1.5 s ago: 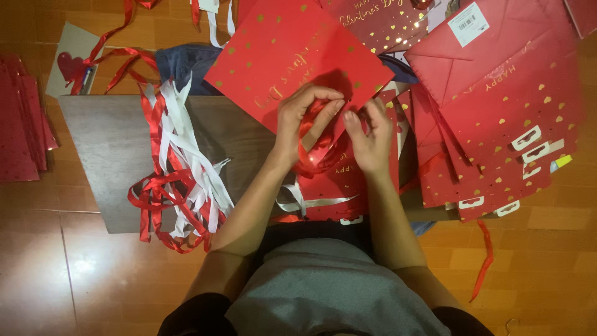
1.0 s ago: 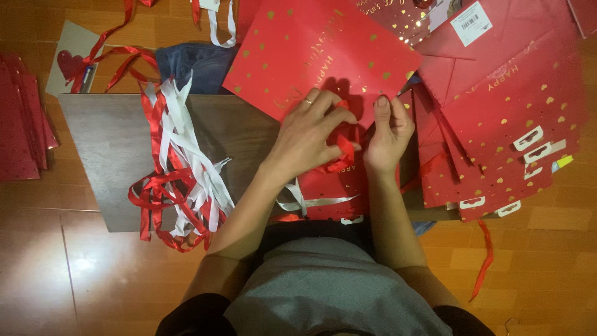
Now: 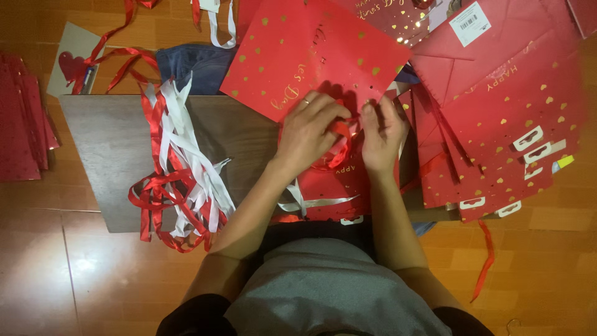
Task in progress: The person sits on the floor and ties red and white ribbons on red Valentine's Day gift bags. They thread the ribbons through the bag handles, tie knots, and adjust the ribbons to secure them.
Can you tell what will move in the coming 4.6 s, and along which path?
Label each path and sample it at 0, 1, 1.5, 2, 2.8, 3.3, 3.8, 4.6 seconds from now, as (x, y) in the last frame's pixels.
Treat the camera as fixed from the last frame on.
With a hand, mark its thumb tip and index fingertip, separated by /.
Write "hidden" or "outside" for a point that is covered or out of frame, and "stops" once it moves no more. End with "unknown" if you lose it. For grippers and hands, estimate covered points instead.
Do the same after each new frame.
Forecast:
red satin ribbon: (338, 144) (331, 134) stops
left hand: (336, 128)/(344, 115) (324, 118)/(333, 107) (329, 113)/(331, 107) (329, 118)/(331, 107) (325, 117)/(331, 108) (324, 118)/(332, 108) (323, 114)/(330, 105) (327, 112)/(329, 107)
right hand: (367, 106)/(362, 98) (345, 125)/(337, 110) (341, 123)/(337, 109) (346, 122)/(345, 112) (345, 123)/(338, 110) (347, 122)/(338, 106) (340, 122)/(340, 105) (341, 125)/(342, 104)

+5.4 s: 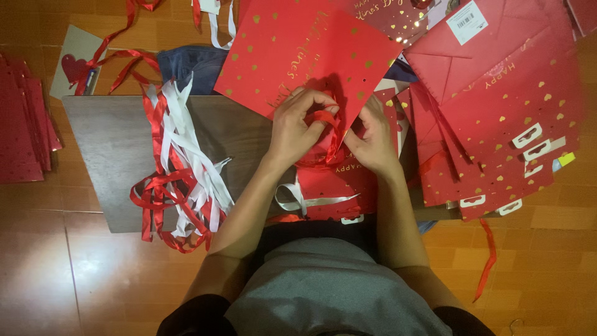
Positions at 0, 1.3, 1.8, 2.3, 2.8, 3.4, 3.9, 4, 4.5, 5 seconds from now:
red satin ribbon: (330, 131) (329, 128) (326, 127) (324, 126) (316, 117) (312, 114) (313, 110) (312, 111) (325, 124) (325, 124)
left hand: (326, 113)/(328, 105) (327, 108)/(326, 103) (320, 108)/(322, 101) (316, 106)/(320, 100) (308, 93)/(310, 93) (302, 96)/(304, 90) (305, 88)/(305, 87) (304, 89)/(304, 87) (325, 116)/(324, 84) (318, 115)/(334, 78)
right hand: (341, 125)/(339, 107) (338, 121)/(340, 101) (341, 120)/(343, 103) (349, 117)/(348, 112) (361, 104)/(355, 99) (350, 105)/(354, 97) (349, 120)/(352, 119) (354, 120)/(354, 116) (345, 119)/(348, 113) (337, 128)/(336, 114)

